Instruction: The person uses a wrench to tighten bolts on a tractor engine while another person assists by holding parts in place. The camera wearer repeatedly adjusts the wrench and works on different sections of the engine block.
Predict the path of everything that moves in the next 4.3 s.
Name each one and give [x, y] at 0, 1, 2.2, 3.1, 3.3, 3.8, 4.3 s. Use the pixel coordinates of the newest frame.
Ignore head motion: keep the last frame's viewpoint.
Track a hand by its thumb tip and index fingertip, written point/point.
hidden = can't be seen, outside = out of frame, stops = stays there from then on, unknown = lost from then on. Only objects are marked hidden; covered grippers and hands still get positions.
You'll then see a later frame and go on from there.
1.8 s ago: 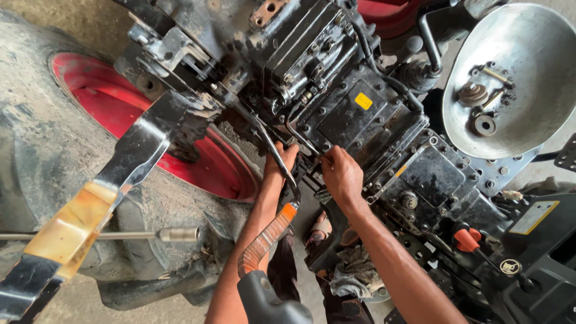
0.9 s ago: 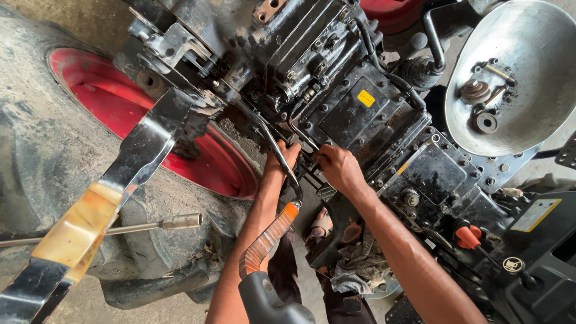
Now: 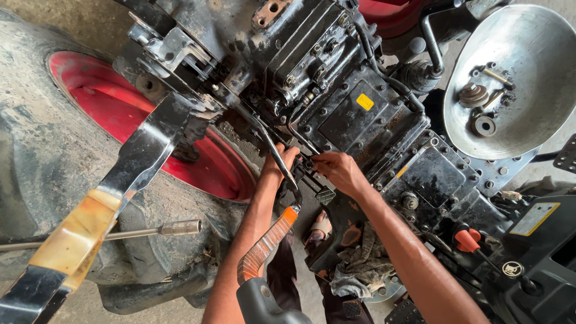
small metal wrench: [308, 159] [303, 156] [302, 158] [307, 168] [305, 169] [309, 184] [311, 180]
left hand: [296, 150]/[289, 155] [289, 142]/[289, 147] [290, 142]/[288, 144] [291, 143]/[288, 145] [293, 142]/[288, 143] [294, 144]/[281, 145] [293, 142]/[292, 156]
right hand: [316, 164]/[313, 159] [306, 155]/[311, 155] [310, 161]/[311, 157] [317, 169]/[313, 166] [314, 175]/[311, 172] [305, 184]/[309, 181] [306, 182]/[314, 181]

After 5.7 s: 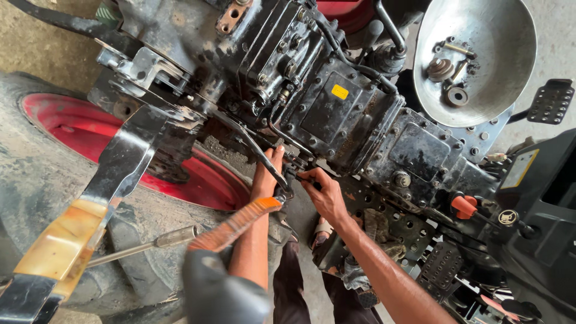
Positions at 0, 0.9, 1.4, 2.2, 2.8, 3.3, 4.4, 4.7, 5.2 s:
small metal wrench: [304, 178] [303, 179] [303, 178] [297, 170] [294, 166] [289, 159] [295, 168] stops
left hand: [282, 145]/[280, 161] [278, 143]/[277, 152] stops
right hand: [304, 182]/[304, 176] [304, 183]/[306, 177] [301, 180]/[307, 180] [299, 175]/[304, 176] [295, 175]/[301, 174] [295, 176]/[296, 172] [301, 177]/[293, 163] [300, 174]/[305, 169] [296, 174]/[305, 175]

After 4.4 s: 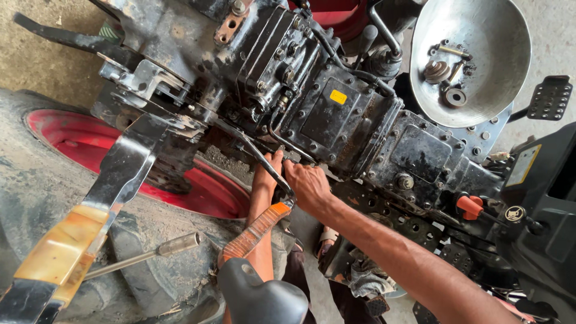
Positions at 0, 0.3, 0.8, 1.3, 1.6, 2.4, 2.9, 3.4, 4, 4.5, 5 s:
small metal wrench: [297, 176] [299, 178] [297, 177] [297, 178] [299, 180] [298, 178] [301, 179] [303, 178] [300, 174] [294, 165] [293, 161]
right hand: [304, 185]/[296, 171] [303, 182]/[308, 176] [299, 182]/[308, 183] [295, 181]/[302, 182] [300, 182]/[305, 183] [298, 182]/[300, 179] [297, 181]/[305, 176] [297, 182]/[305, 183] [299, 178]/[308, 179] [296, 172]/[303, 172] [292, 170]/[295, 151]

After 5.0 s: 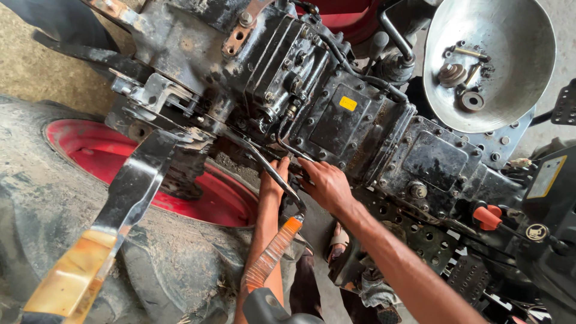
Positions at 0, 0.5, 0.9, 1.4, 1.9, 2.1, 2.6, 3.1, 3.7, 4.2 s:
small metal wrench: [299, 171] [299, 172] [295, 170] [294, 168] [297, 169] [296, 170] [298, 168] [303, 167] [294, 164] [289, 164]
left hand: [285, 157]/[283, 163] [283, 156]/[285, 162] [300, 173]/[299, 168] [290, 169]/[283, 166] [289, 164]/[278, 161] [289, 163]/[275, 160] [292, 165]/[280, 166] [290, 166]/[282, 169] [275, 160]/[274, 162] [269, 169]/[271, 161]
right hand: [298, 180]/[300, 160] [298, 180]/[302, 169] [299, 180]/[305, 171] [295, 176]/[299, 163] [294, 175]/[301, 169] [294, 176]/[302, 168] [297, 174]/[304, 164] [306, 178]/[303, 167] [291, 167]/[297, 161] [289, 166]/[298, 163]

